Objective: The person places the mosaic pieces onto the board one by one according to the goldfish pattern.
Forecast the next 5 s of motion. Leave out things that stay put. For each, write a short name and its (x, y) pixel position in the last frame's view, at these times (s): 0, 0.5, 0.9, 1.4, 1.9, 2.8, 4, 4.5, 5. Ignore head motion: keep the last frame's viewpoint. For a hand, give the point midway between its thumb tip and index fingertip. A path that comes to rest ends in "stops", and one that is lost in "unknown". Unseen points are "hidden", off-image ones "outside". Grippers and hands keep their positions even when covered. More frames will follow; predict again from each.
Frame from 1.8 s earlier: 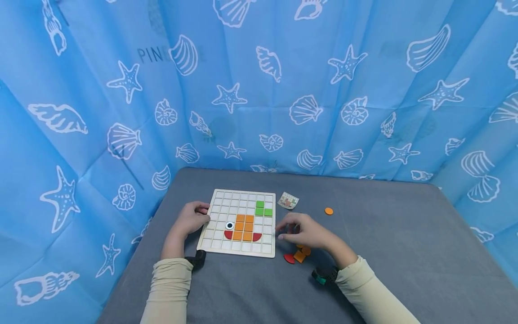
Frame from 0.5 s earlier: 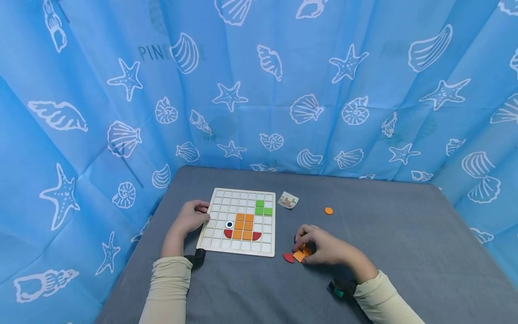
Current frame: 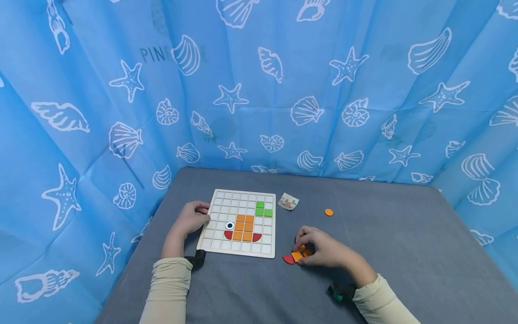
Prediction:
orange square tile: (296, 257) (292, 250) (279, 237) (248, 220) (232, 217) stops
right hand: (301, 259) (295, 253) (283, 240) (252, 222) (235, 218) (236, 217) (286, 217) (307, 239) (299, 254)

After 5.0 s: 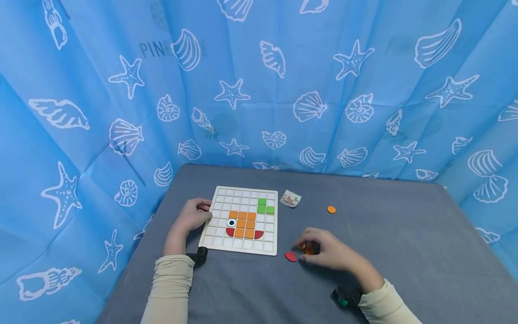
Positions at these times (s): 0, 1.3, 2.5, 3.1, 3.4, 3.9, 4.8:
red quarter-circle tile: (291, 257) (290, 260) (286, 255) (254, 213) (237, 204) (236, 204) (234, 208)
right hand: (302, 253) (292, 262) (287, 257) (255, 216) (240, 207) stops

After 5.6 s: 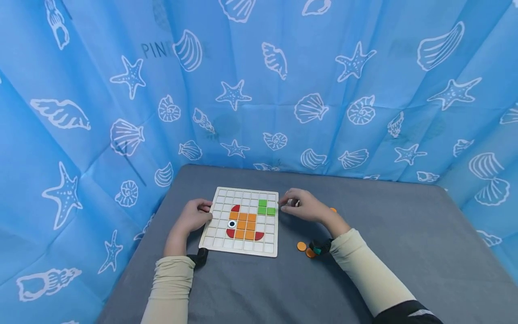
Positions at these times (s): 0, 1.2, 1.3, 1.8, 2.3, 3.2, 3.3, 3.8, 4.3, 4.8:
orange round tile: (310, 253) (310, 253) (310, 253) (311, 254) (310, 254) (308, 249) (306, 245) (279, 232) (236, 227) (221, 231)
right hand: (286, 206) (316, 251) (316, 252) (317, 253) (316, 254) (312, 249) (311, 247) (282, 234) (241, 229) (224, 232)

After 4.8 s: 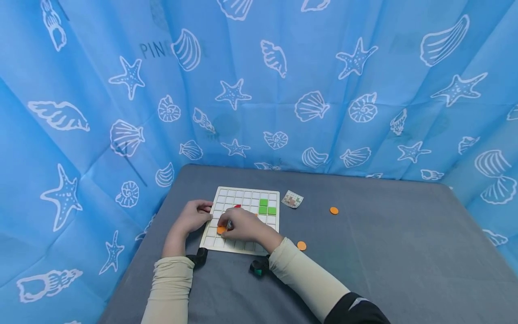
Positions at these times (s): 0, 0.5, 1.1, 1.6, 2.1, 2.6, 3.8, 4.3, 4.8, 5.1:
orange round tile: (302, 246) (302, 246) (302, 246) (302, 246) (302, 246) (302, 247) (264, 229) (230, 219) (219, 219) (216, 222)
right hand: (224, 232) (225, 233) (231, 230) (277, 222) (304, 244) (307, 249) (267, 230) (233, 222) (221, 221) (219, 222)

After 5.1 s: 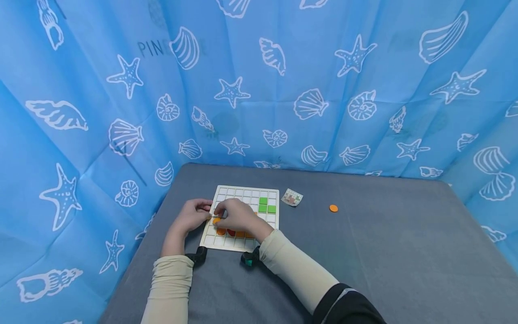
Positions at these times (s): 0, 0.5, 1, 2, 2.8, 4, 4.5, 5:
right hand: (219, 221) (219, 220) (217, 220) (280, 202) (336, 204) (335, 208) stops

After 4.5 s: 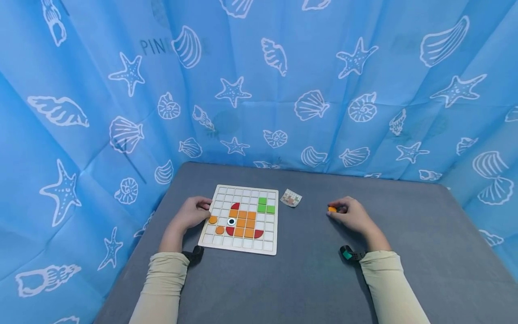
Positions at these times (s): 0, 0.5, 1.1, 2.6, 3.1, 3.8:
orange round tile: (332, 210) (328, 210) (281, 199) (217, 203) stops
right hand: (334, 210) (331, 210) (284, 199) (220, 204) (222, 204) (292, 200)

